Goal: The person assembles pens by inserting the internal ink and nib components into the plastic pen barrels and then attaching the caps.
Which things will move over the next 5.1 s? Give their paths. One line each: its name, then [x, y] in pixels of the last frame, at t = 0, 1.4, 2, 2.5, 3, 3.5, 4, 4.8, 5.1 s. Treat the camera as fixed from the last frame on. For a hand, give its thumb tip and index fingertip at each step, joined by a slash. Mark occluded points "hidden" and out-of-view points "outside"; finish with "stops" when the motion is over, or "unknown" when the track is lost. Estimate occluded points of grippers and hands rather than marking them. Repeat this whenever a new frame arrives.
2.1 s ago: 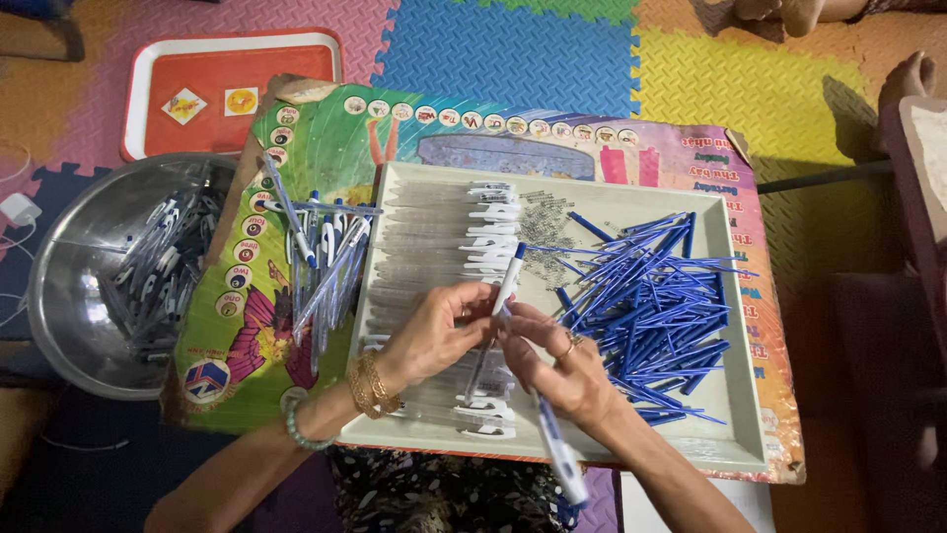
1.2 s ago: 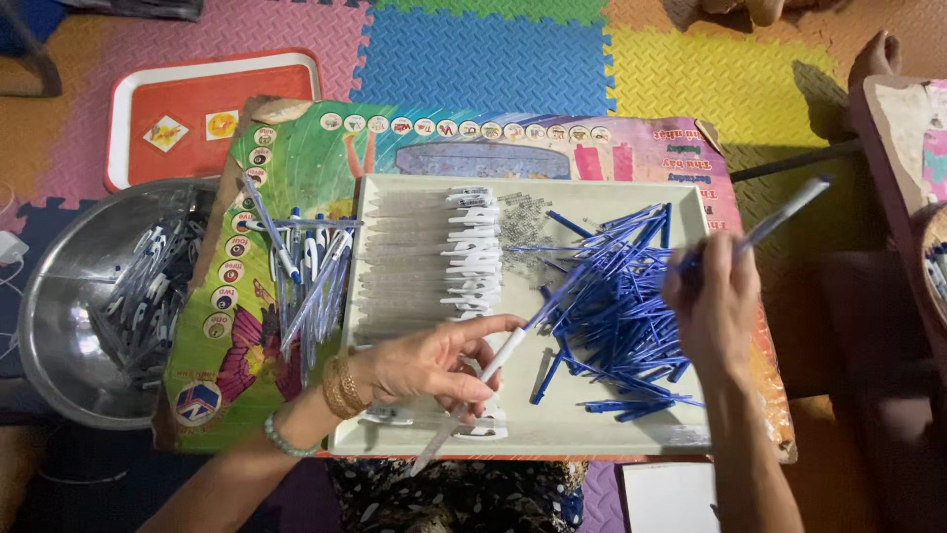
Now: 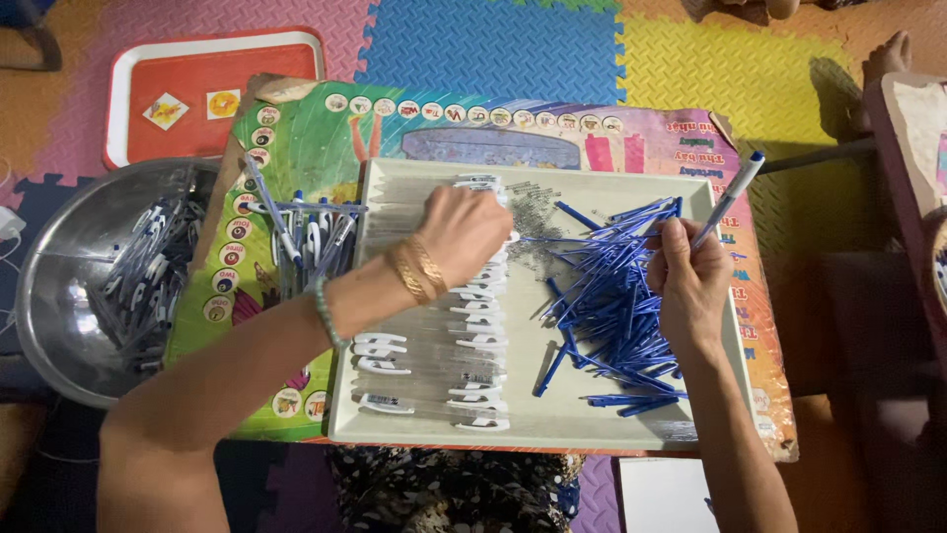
blue and white ballpoint pen: [725, 203] [724, 207] [752, 248] [749, 276] [730, 293] [721, 290] [775, 280] [622, 264] [628, 265]
clear pen with white clip: [496, 241] [419, 417] [409, 405] [401, 410] [411, 404] stops
clear pen with white clip: [326, 258] [326, 258] [326, 258] [326, 258] [326, 258] [320, 269] [356, 253] [491, 282] [498, 281]
left hand: [478, 231]/[481, 242] [414, 420]/[387, 386] [417, 421]/[405, 412] [410, 433]/[391, 411] [454, 422]/[425, 418] [326, 303]/[311, 275] [359, 293]/[363, 251] [503, 299]/[517, 256] [509, 297]/[516, 259]
right hand: [675, 221]/[658, 229] [671, 223]/[657, 238] [702, 271]/[695, 289] [705, 291]/[709, 279] [679, 308]/[675, 304] [676, 307]/[668, 304] [713, 293]/[673, 298] [527, 265]/[537, 260] [525, 264]/[536, 260]

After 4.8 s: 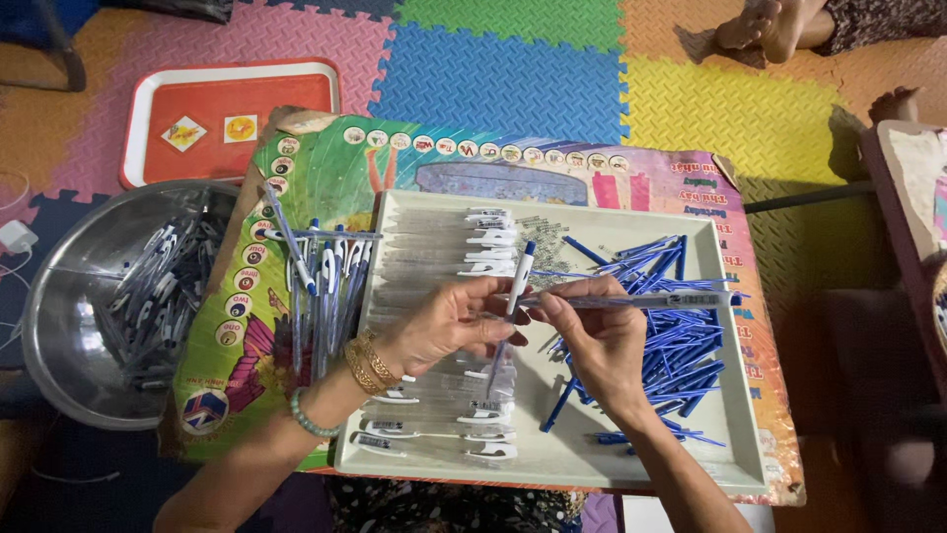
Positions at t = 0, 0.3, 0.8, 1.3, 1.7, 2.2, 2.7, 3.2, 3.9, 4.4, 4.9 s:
blue and white ballpoint pen: [636, 301] [642, 302] [546, 346] [647, 249] [780, 219] [767, 283] [747, 284] [569, 240] [613, 241] stops
clear pen with white clip: [507, 314] [514, 313] [513, 317] [521, 349] [500, 346] [489, 340] [505, 333] [479, 325] [423, 308] [437, 428] [422, 430]
blue ink refill: hidden hidden hidden hidden [624, 273] [646, 317] [657, 295] [611, 285] [552, 271] stops
left hand: [518, 331]/[532, 289] [523, 329]/[530, 291] [528, 324]/[534, 292] [534, 354]/[555, 320] [511, 358]/[532, 321] [499, 346]/[523, 308] [511, 342]/[537, 313] [537, 315]/[526, 276] [464, 330]/[448, 320] [455, 445]/[442, 424] [432, 439]/[405, 408]
right hand: [543, 299]/[552, 294] [542, 297]/[552, 293] [565, 320]/[551, 301] [580, 282]/[558, 281] [712, 230]/[690, 243] [718, 289]/[698, 294] [703, 303]/[699, 277] [555, 259]/[528, 264] [577, 277]/[570, 265] stops

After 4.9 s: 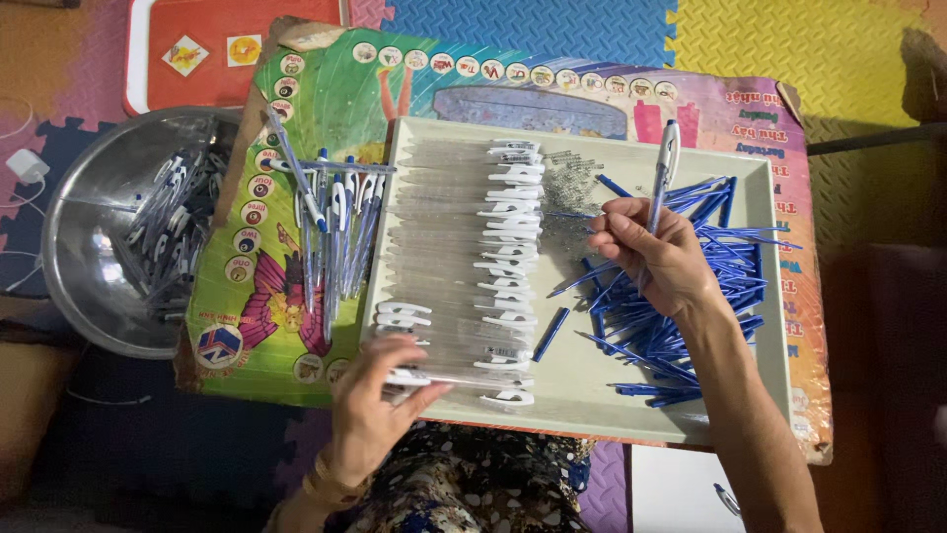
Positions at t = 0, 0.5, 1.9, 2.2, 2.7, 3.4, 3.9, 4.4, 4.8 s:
blue and white ballpoint pen: [660, 185] [622, 157] [532, 241] [582, 237] [668, 256] [659, 268] [687, 307] [714, 168] [850, 202]
clear pen with white clip: [296, 169] [296, 169] [461, 223] [488, 226] [512, 261] [513, 266] [519, 271] [515, 323] [502, 341]
blue ink refill: hidden hidden hidden hidden hidden hidden hidden [584, 259] [622, 253]
left hand: [446, 387]/[419, 356] [417, 370]/[408, 344] [449, 254]/[477, 189] [496, 234]/[513, 198] [518, 274]/[536, 239] [529, 279]/[545, 241] [535, 283]/[549, 262] [537, 332]/[571, 270] [521, 349]/[565, 282]
right hand: [613, 222]/[604, 212] [589, 203]/[582, 200] [549, 262]/[540, 251] [559, 270]/[559, 287] [556, 256]/[571, 246] [541, 255]/[556, 257] [582, 262]/[576, 262] [626, 208]/[613, 227] [754, 228]/[731, 253]

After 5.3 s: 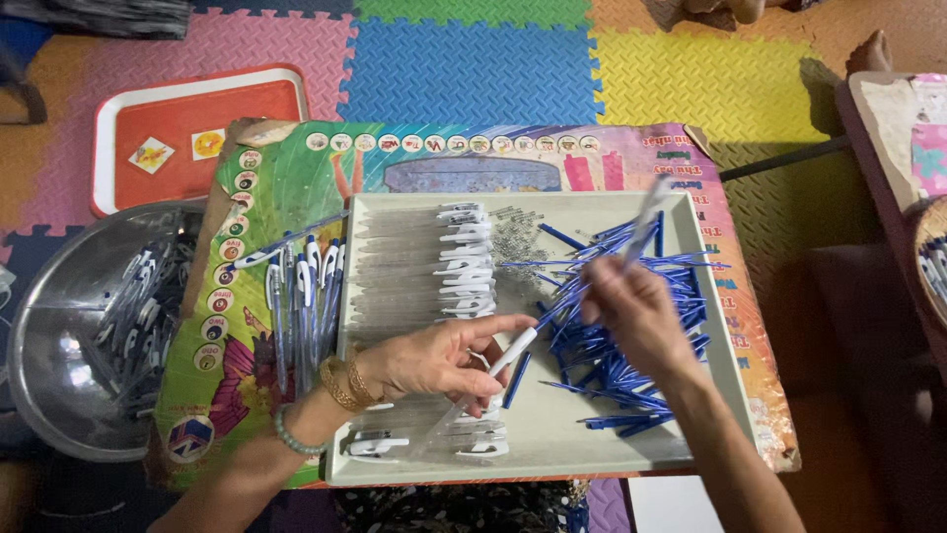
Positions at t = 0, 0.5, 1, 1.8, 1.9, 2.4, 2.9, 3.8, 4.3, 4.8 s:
blue and white ballpoint pen: [644, 222] [649, 219] [567, 213] [471, 314] [465, 342] [454, 345] [480, 303] [576, 231] [601, 289] [595, 296]
clear pen with white clip: [476, 388] [473, 293] [451, 232] [425, 318] [428, 337] hidden hidden hidden hidden hidden
clear pen with white clip: [291, 238] [291, 238] [291, 238] [291, 238] [291, 238] [295, 239] [298, 229] [465, 276] [472, 303] [475, 308]
blue ink refill: [562, 303] [549, 264] [531, 266] hidden hidden hidden hidden hidden hidden hidden
left hand: [498, 393]/[530, 320] [477, 307]/[497, 297] [495, 252]/[491, 248] [415, 329]/[385, 293] [356, 309]/[327, 276] [275, 274]/[274, 247] [288, 252]/[287, 232] [475, 287]/[477, 254] [490, 324]/[493, 280] [497, 325]/[497, 287]
right hand: [605, 267]/[591, 270] [601, 259]/[584, 244] [541, 259]/[523, 262] [486, 340]/[490, 344] [490, 342]/[480, 334] [489, 343]/[466, 319] [495, 313]/[478, 290] [532, 286]/[506, 296] [505, 291]/[511, 281] [492, 297]/[499, 294]

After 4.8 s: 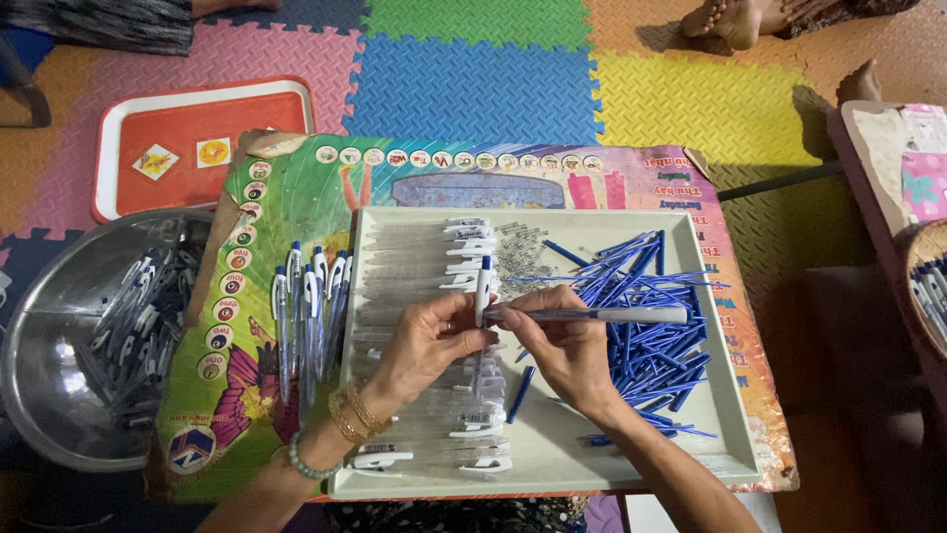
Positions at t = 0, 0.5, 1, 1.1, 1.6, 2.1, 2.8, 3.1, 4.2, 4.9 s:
blue and white ballpoint pen: [599, 314] [550, 421] [596, 217] [606, 200] [771, 239] [760, 245] [672, 202] [673, 225] [571, 273] [730, 238]
clear pen with white clip: [479, 323] [475, 325] [490, 331] [492, 335] [473, 326] [518, 338] [484, 296] [473, 298] [487, 246] [413, 358]
blue ink refill: hidden hidden hidden [545, 282] [659, 296] [647, 300] [586, 263] [612, 278] hidden hidden
left hand: [501, 340]/[501, 302] [494, 337]/[494, 309] [510, 338]/[520, 309] [511, 335]/[525, 304] [486, 341]/[504, 310] [537, 339]/[551, 315] [500, 301]/[504, 266] [489, 307]/[491, 256] [523, 285]/[530, 255] [414, 362]/[427, 362]
right hand: [498, 313]/[504, 309] [491, 342]/[490, 336] [540, 264]/[532, 272] [574, 244]/[566, 257] [724, 260]/[716, 264] [698, 276]/[692, 281] [641, 236]/[627, 238] [654, 257]/[650, 263] [606, 288]/[598, 278] [669, 281]/[626, 301]

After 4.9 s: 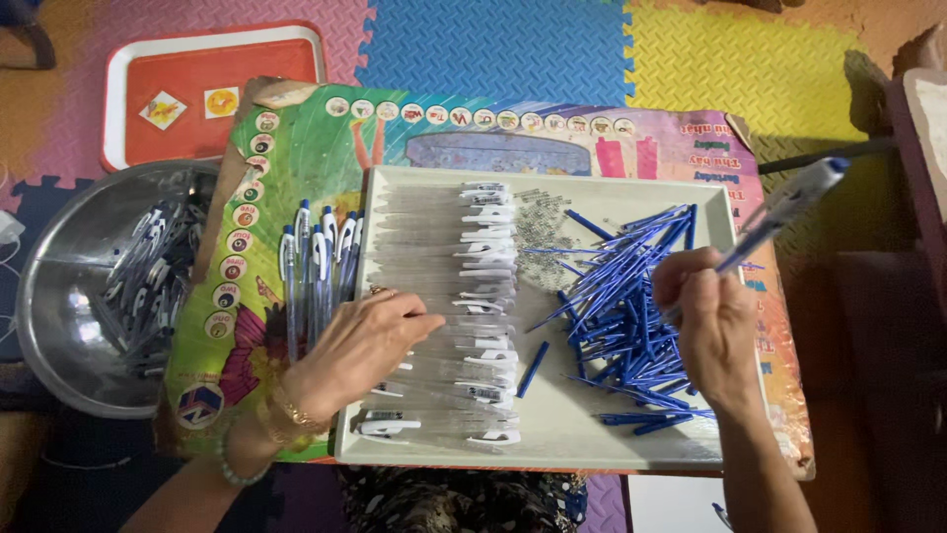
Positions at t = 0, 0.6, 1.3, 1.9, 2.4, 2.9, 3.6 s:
blue and white ballpoint pen: [777, 219] [733, 252] [719, 262] [639, 292] [631, 286] [585, 402] [606, 257]
clear pen with white clip: [290, 289] [286, 289] [292, 250] [484, 301] [496, 304] [504, 305] [516, 366]
left hand: [423, 334]/[437, 334] [302, 265]/[282, 236] [310, 259]/[305, 212] [490, 299]/[508, 267] [509, 310]/[521, 269] [512, 309]/[522, 275] [522, 364]/[552, 328]
right hand: [702, 263]/[651, 282] [645, 260]/[628, 272] [635, 261]/[637, 254] [532, 291]/[547, 284] [521, 288]/[538, 281] [520, 313]/[526, 311] [558, 297]/[549, 304]

